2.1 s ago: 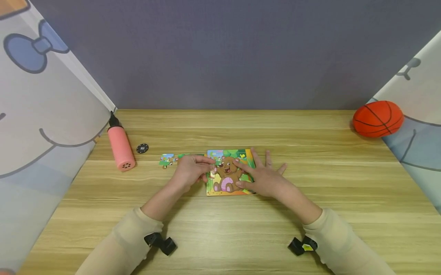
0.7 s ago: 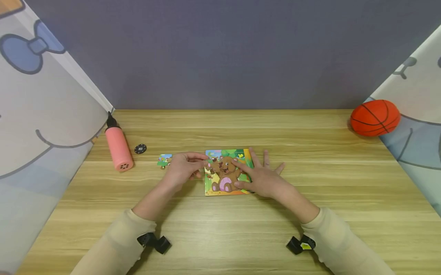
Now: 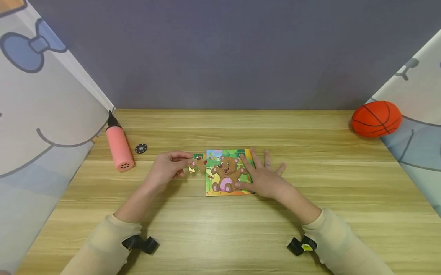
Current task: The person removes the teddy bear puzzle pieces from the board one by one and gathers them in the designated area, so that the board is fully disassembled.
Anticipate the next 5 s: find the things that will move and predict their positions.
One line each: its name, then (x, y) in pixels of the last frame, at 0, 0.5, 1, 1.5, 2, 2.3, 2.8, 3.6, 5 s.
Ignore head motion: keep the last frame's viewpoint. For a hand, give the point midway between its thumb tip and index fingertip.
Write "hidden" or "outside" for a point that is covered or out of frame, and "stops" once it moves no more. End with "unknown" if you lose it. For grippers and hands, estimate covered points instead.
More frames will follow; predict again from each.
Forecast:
puzzle piece with bear arm on yellow: (197, 165) (185, 168) (174, 171) (163, 175) stops
left hand: (189, 162) (177, 163) (166, 166) (155, 171) (154, 172) (154, 172) (155, 166) (184, 166) (225, 170)

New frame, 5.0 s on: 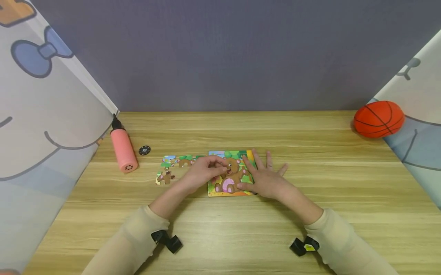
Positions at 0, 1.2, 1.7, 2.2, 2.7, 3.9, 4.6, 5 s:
brown puzzle piece with bear mouth and chest: (232, 172) (232, 172) (233, 172) (232, 172) (232, 171) (212, 170) (197, 172) (189, 174)
left hand: (227, 170) (228, 172) (227, 171) (226, 170) (225, 168) (203, 167) (190, 170) (183, 172)

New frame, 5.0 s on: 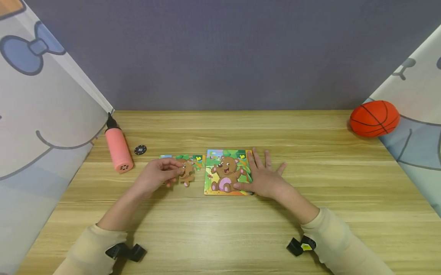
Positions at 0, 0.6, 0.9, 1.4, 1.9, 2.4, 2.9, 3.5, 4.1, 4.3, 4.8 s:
left hand: (179, 172) (174, 176) (174, 176) (176, 171) (188, 170) (200, 171) (214, 174) (229, 174) (238, 171) stops

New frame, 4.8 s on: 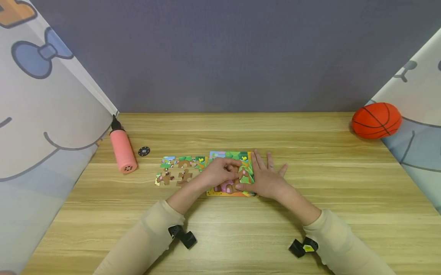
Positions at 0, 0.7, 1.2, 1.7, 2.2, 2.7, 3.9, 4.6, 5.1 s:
green puzzle piece with bear paw: (246, 173) (245, 174) (242, 171) (231, 169) (221, 168) (212, 171) (201, 178) stops
left hand: (242, 172) (241, 173) (236, 168) (224, 167) (213, 167) (203, 170) (192, 176) (193, 175) (201, 177)

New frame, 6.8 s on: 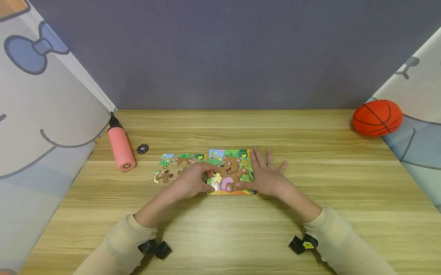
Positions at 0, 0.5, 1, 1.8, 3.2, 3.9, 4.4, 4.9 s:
yellow corner puzzle piece with bear foot: (216, 186) (217, 184) (217, 184) (215, 182) (198, 183) (182, 188) (171, 190) (159, 193)
left hand: (216, 184) (216, 181) (215, 178) (213, 175) (192, 177) (176, 181) (165, 183) (154, 186)

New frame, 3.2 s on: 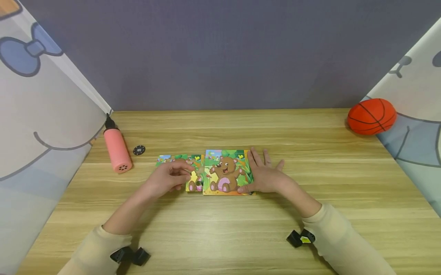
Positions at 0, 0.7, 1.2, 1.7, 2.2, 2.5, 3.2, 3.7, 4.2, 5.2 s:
yellow corner puzzle piece with bear foot: (194, 183) (179, 189) (168, 191) (156, 195) (152, 197) (153, 199) stops
left hand: (189, 178) (173, 182) (162, 184) (150, 187) (147, 189) (148, 190) (162, 186) (188, 187) (206, 187) (223, 187)

